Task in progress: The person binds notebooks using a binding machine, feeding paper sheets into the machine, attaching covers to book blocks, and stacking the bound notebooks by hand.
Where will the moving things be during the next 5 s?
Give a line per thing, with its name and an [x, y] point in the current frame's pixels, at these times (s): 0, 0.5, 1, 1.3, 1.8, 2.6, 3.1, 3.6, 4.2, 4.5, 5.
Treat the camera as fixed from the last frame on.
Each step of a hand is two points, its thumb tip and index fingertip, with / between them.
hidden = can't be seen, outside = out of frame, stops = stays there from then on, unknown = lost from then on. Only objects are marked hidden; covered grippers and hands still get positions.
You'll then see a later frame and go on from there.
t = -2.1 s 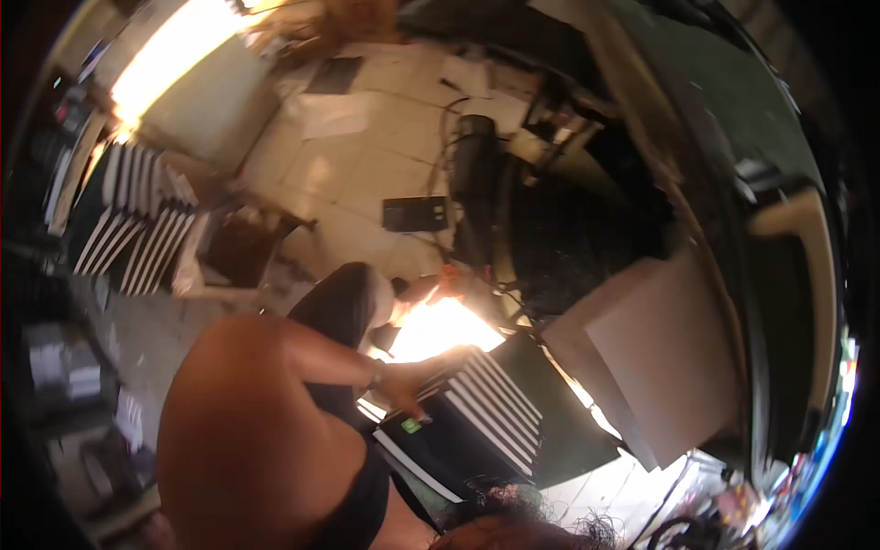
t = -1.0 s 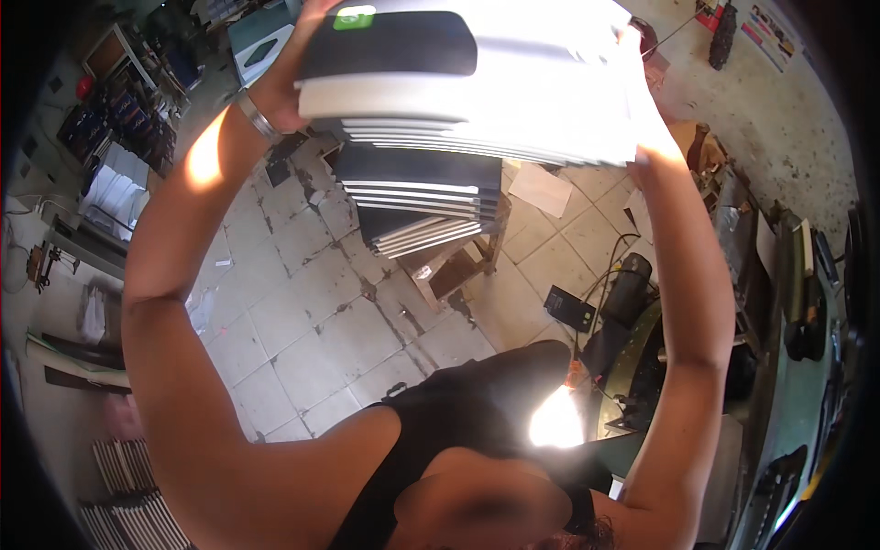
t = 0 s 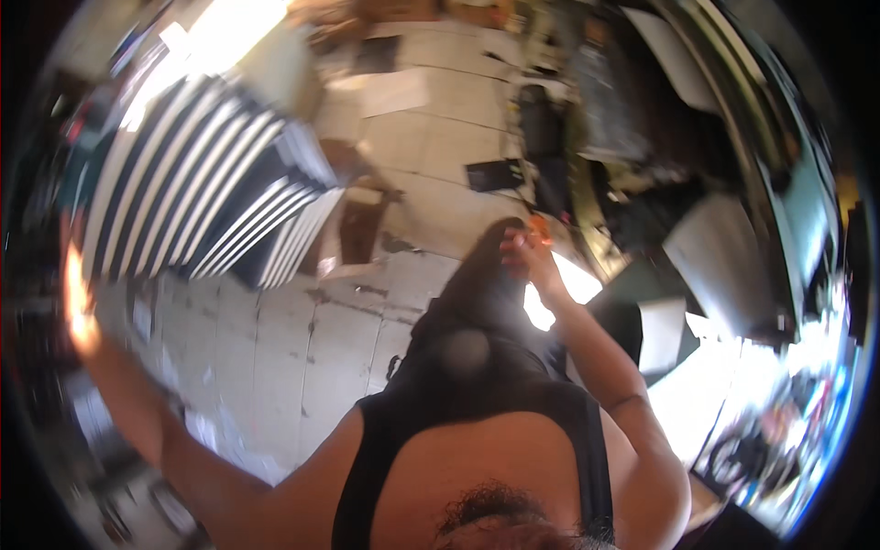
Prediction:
dark notebook: [663, 334] [663, 352] [648, 338] [626, 334] [634, 343] stops
dark notebook: hidden hidden hidden hidden [789, 169] [806, 241] [735, 277] [706, 323] [695, 342] [698, 361] [696, 351]
right hand: [516, 237]/[507, 233] [600, 358]/[623, 347] [639, 340]/[672, 327] [625, 337]/[652, 317] [662, 270]/[678, 259] [778, 252]/[778, 234] [715, 297]/[717, 289] [675, 317]/[680, 304] [659, 312]/[662, 295] [660, 315]/[661, 298] [674, 328]/[674, 313]

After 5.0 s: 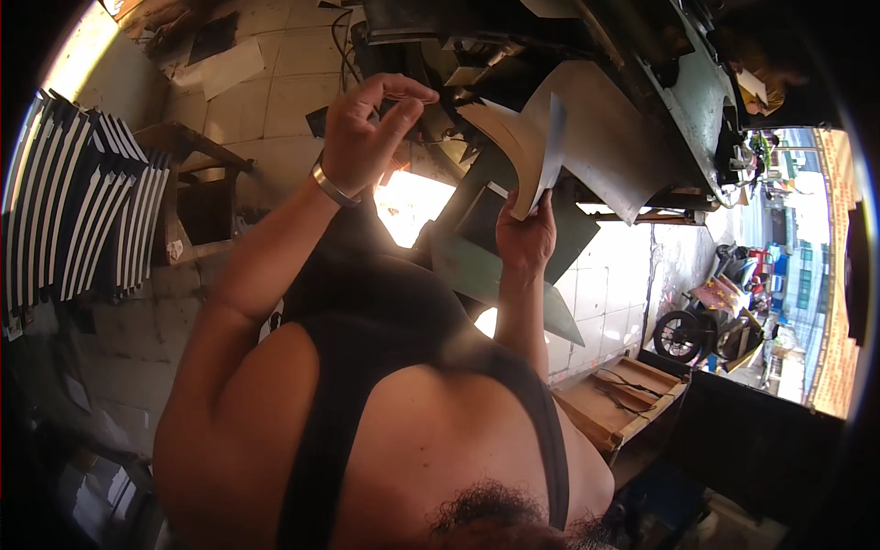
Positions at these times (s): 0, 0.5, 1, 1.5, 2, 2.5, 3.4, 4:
dark notebook: [520, 148] [540, 211] [515, 224] [510, 223] [475, 207] stops
dark notebook: hidden hidden hidden [691, 65] [691, 65] [586, 168] [527, 165] [514, 164]
left hand: [422, 116]/[427, 103] [363, 226]/[357, 197] [359, 215]/[354, 195] [359, 213]/[354, 194] [360, 214]/[355, 195] [359, 212]/[354, 192] [461, 177]/[475, 146] [424, 182]/[437, 128]
right hand: [548, 196]/[541, 179] [570, 209]/[575, 192] [516, 245]/[546, 248] [508, 243]/[542, 245] [528, 197]/[558, 211] [583, 195]/[577, 178] [621, 266]/[599, 207] [551, 199]/[559, 184]

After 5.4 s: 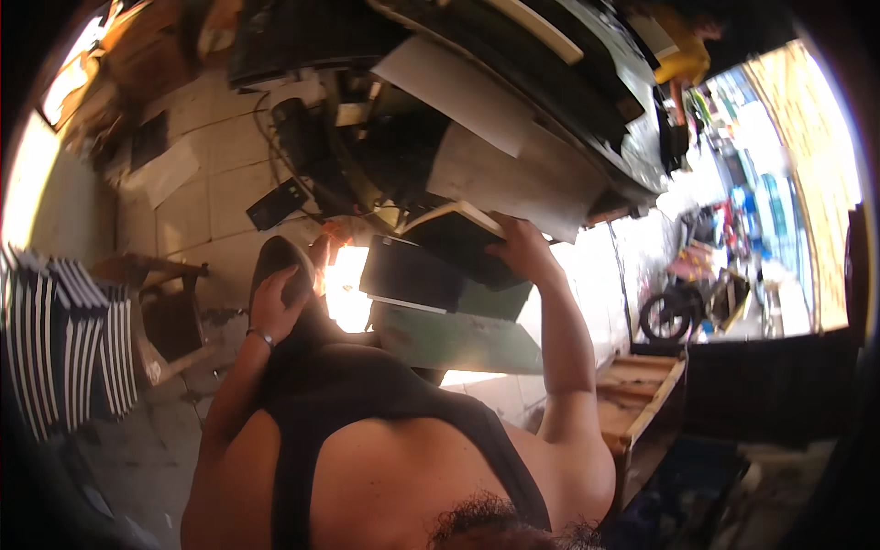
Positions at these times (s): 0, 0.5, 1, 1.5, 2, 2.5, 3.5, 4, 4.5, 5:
dark notebook: [465, 245] [433, 286] stops
creased white paper sheet: hidden outside outside outside [290, 78] [239, 265] [310, 242] [309, 254] [269, 120] [278, 79]
left hand: [304, 296]/[296, 268] [312, 285]/[304, 260] [332, 61]/[333, 38] outside [237, 85]/[255, 66] [251, 242]/[246, 232] [237, 204]/[252, 202] [285, 204]/[272, 178] [231, 90]/[225, 88] [224, 37]/[224, 43]
right hand: [491, 251]/[494, 219] [590, 235]/[613, 237] [525, 188]/[547, 190] [519, 198]/[532, 205] [517, 189]/[539, 192] [346, 203]/[333, 181] [393, 178]/[381, 182] [374, 179]/[367, 191] [423, 199]/[432, 167] [419, 212]/[432, 175]

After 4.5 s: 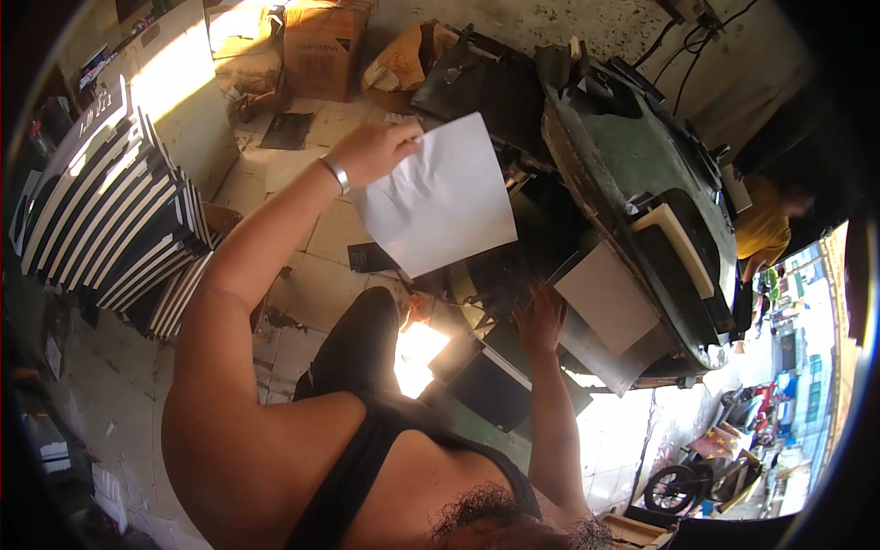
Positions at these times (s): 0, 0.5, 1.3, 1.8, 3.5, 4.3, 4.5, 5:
dark notebook: [679, 247] [679, 247] [679, 247] [679, 247] [679, 247] [682, 256] [632, 295] [560, 343]
creased white paper sheet: [440, 195] [450, 157] [527, 131] [518, 88] hidden hidden hidden hidden
left hand: [411, 147]/[405, 142] [413, 92]/[409, 97] [525, 116]/[526, 104] [535, 124]/[536, 108] [380, 365]/[388, 336] unknown
right hand: [515, 310]/[533, 286] [505, 320]/[529, 293] [505, 323]/[529, 299] [502, 325]/[527, 304] [507, 318]/[529, 288] [661, 289]/[658, 265] [646, 302]/[644, 284] [588, 353]/[596, 343]

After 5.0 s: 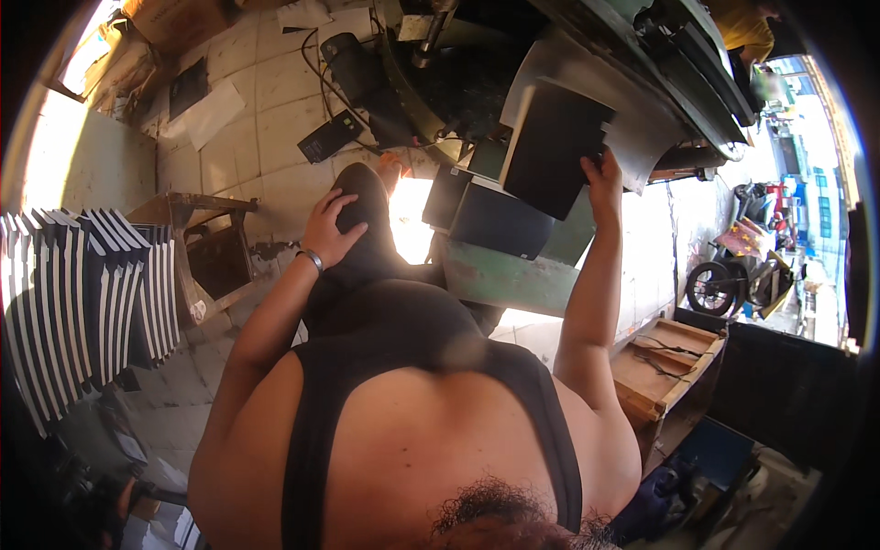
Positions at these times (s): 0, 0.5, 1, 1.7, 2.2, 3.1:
dark notebook: [447, 195] [443, 193] [442, 197] [481, 188] [483, 185] [489, 186]
dark notebook: [498, 223] [498, 223] [498, 223] [496, 182] stops
dark notebook: [554, 148] [496, 218] [501, 221] [484, 214] stops
left hand: [362, 226]/[353, 198] [431, 212]/[410, 174] [438, 219]/[418, 188] [440, 219]/[419, 192] [439, 207]/[429, 189] [443, 207]/[435, 198]
right hand: [590, 154]/[596, 141] [524, 221]/[562, 207] [522, 232]/[552, 229] [495, 229]/[541, 217] stops

